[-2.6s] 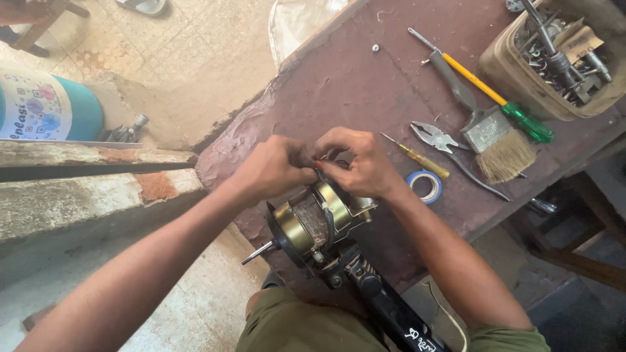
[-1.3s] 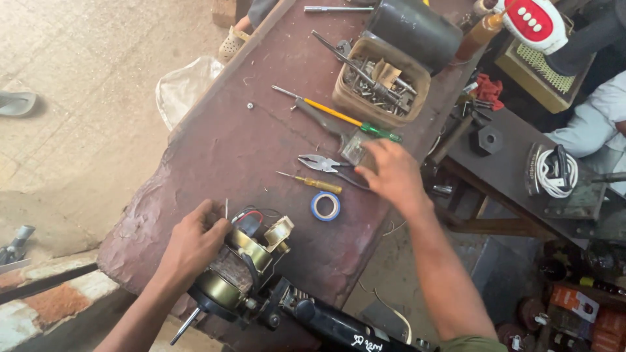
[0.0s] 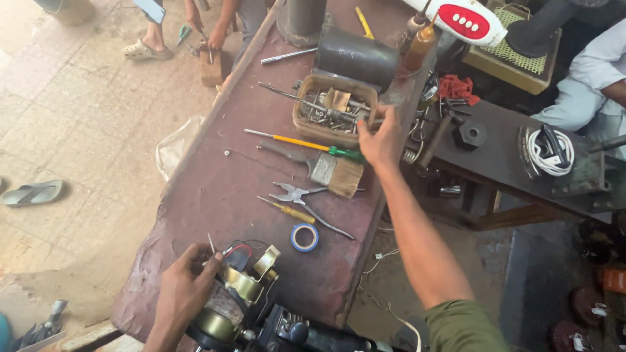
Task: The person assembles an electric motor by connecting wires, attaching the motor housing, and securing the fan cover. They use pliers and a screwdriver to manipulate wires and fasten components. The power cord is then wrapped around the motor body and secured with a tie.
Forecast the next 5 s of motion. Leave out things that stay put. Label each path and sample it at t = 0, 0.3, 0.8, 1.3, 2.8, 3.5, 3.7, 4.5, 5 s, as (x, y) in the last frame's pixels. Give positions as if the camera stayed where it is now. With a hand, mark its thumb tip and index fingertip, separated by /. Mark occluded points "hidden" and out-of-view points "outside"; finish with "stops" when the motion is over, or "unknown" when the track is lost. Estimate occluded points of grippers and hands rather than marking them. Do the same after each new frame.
fan motor with black arm: (230, 305) (235, 300) (231, 303) (233, 298) (239, 291) (242, 294) (243, 295) (246, 296) (256, 290)
metal pliers: (303, 200) (303, 200) (303, 200) (303, 200) (300, 270) (284, 269) (281, 252) (248, 255) (232, 255)
paintbrush with grey handle: (321, 168) (321, 168) (306, 183) (300, 176) (273, 186) stops
plastic tub of metal parts: (335, 110) (321, 115) (306, 120) stops
white cable tie tail: (210, 242) (211, 245) (211, 240) (216, 232) (225, 223) (228, 238) (227, 240) hidden hidden
left hand: (217, 256)/(212, 253) (220, 258)/(216, 256) (219, 255)/(213, 250) (221, 248)/(216, 242) (223, 231)/(223, 225) (225, 227)/(227, 222) (225, 225)/(227, 219) (222, 226)/(228, 222) (224, 222)/(229, 216)
right hand: (360, 119)/(375, 109) (336, 139)/(355, 131) (328, 224)/(330, 195) (330, 183)/(331, 177) (340, 311)/(342, 305) (328, 307)/(311, 276) (319, 282)/(323, 275) (309, 273)/(287, 250) (288, 265)/(277, 259)

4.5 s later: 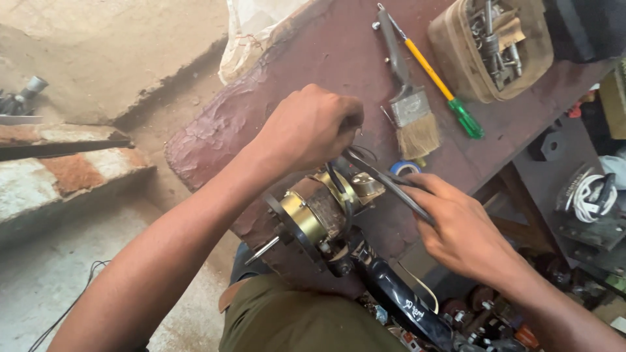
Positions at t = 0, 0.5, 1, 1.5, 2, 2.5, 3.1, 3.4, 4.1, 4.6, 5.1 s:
fan motor with black arm: (319, 205) (322, 202) (325, 196) (328, 196) (327, 190) (323, 189) (327, 187) (325, 185) (308, 193) stops
metal pliers: (383, 181) (377, 173) (374, 170) (374, 168) (372, 163) (379, 159) (380, 152) (381, 144) (448, 101) (439, 111) (439, 111)
left hand: (349, 127)/(353, 124) (345, 121)/(348, 114) (349, 119)/(349, 110) (348, 114)/(348, 104) (346, 112)/(348, 105) (351, 108)/(349, 101) (351, 97)/(346, 92) (352, 82)/(346, 76) (242, 113)/(222, 117) (176, 214)/(164, 205) (255, 259)/(243, 250)
right hand: (423, 222)/(403, 187) (411, 207)/(390, 192) (408, 198)/(398, 179) (413, 194)/(401, 182) (397, 188)/(395, 185) (411, 193)/(394, 191) (399, 180)/(400, 182) (404, 181)/(398, 188) (458, 138)/(470, 124) (491, 181)/(516, 164) (542, 81)/outside

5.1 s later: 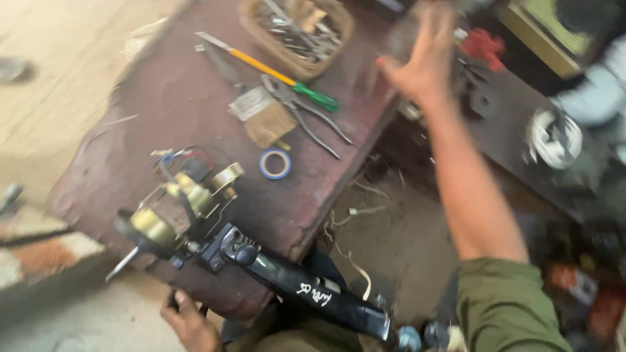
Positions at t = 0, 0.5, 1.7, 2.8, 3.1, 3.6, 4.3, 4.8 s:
black cylindrical motor cover: (391, 6) hidden (492, 8) (388, 76) (352, 76) (329, 57) (423, 150) (306, 175)
green LED with thin wires: hidden hidden hidden hidden hidden (239, 99) (221, 107) (245, 241)
left hand: (183, 295)/(178, 290) (204, 292)/(182, 291) (187, 293)/(172, 290) (147, 228)/(106, 200) (160, 227)/(112, 199) (157, 225)/(103, 199) (197, 111)/(195, 111) (141, 222)/(119, 198)

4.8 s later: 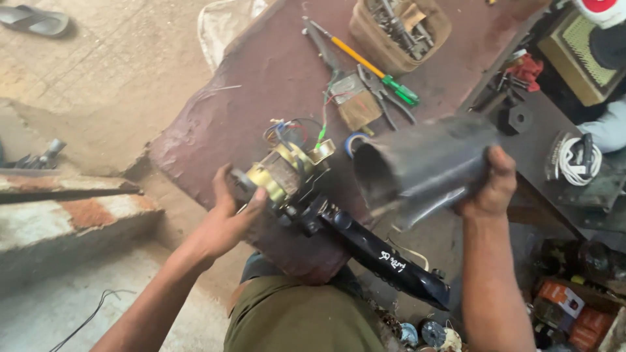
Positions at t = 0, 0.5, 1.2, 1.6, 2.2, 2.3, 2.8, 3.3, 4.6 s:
fan motor with black arm: (279, 174) (274, 198) (268, 215) (262, 219) (256, 222) (256, 223) (259, 220) (259, 222) (242, 234)
black cylindrical motor cover: (425, 168) (416, 133) (414, 160) (350, 153) (280, 130) (268, 135) (295, 166) (306, 162) (310, 191)
left hand: (264, 190)/(226, 165) (265, 225)/(233, 183) (258, 250)/(225, 197) (255, 251)/(223, 197) (250, 251)/(217, 202) (250, 251)/(218, 201) (252, 247)/(217, 202) (249, 244)/(229, 208) (267, 253)/(215, 211)
right hand: (498, 151)/(465, 118) (479, 93)/(450, 83) (484, 124)/(449, 109) (403, 126)/(388, 73) (275, 95)/(275, 41) (261, 108)/(258, 55) (324, 172)/(282, 94) (324, 166)/(312, 81) (363, 205)/(354, 141)

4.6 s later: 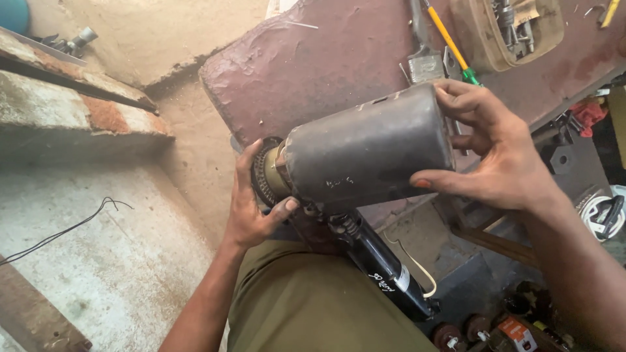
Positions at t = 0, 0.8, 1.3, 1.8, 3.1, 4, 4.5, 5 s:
fan motor with black arm: (276, 174) (264, 179) (265, 180) (261, 182) (351, 206) (415, 325) outside (410, 350)
black cylindrical motor cover: (370, 149) (338, 160) (337, 164) (327, 170) (456, 219) outside outside outside
left hand: (295, 201)/(256, 141) (297, 225)/(249, 140) (301, 229)/(255, 141) (297, 232)/(257, 137) (343, 225)/(380, 172) (447, 325)/(487, 316) outside (410, 333)/(437, 351)
right hand: (424, 180)/(441, 108) (369, 201)/(395, 115) (369, 192)/(407, 94) (353, 206)/(391, 109) (389, 267)/(395, 237) outside outside outside

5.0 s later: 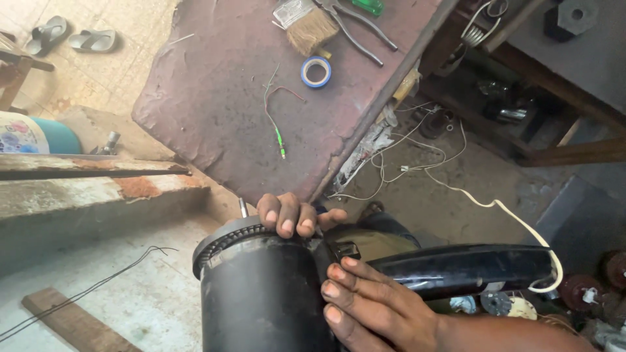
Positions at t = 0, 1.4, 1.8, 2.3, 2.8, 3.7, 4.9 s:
fan motor with black arm: (246, 240) (256, 211) (229, 208) (233, 203) (254, 188) (252, 205) (219, 173)
black cylindrical motor cover: (266, 298) (308, 276) (292, 264) (321, 248) (365, 232) (352, 252) (325, 95)
left hand: (258, 229)/(269, 232) (269, 202)/(285, 189) (260, 194)/(278, 170) (256, 199)/(276, 170) (271, 184)/(301, 144) (174, 245)/(288, 138) (243, 135)/(286, 108)
right hand: (338, 312)/(330, 309) (416, 294)/(418, 260) (326, 312)/(302, 299) (368, 275)/(395, 204) (455, 256)/(471, 175) (489, 279)/(531, 167) (337, 213)/outside

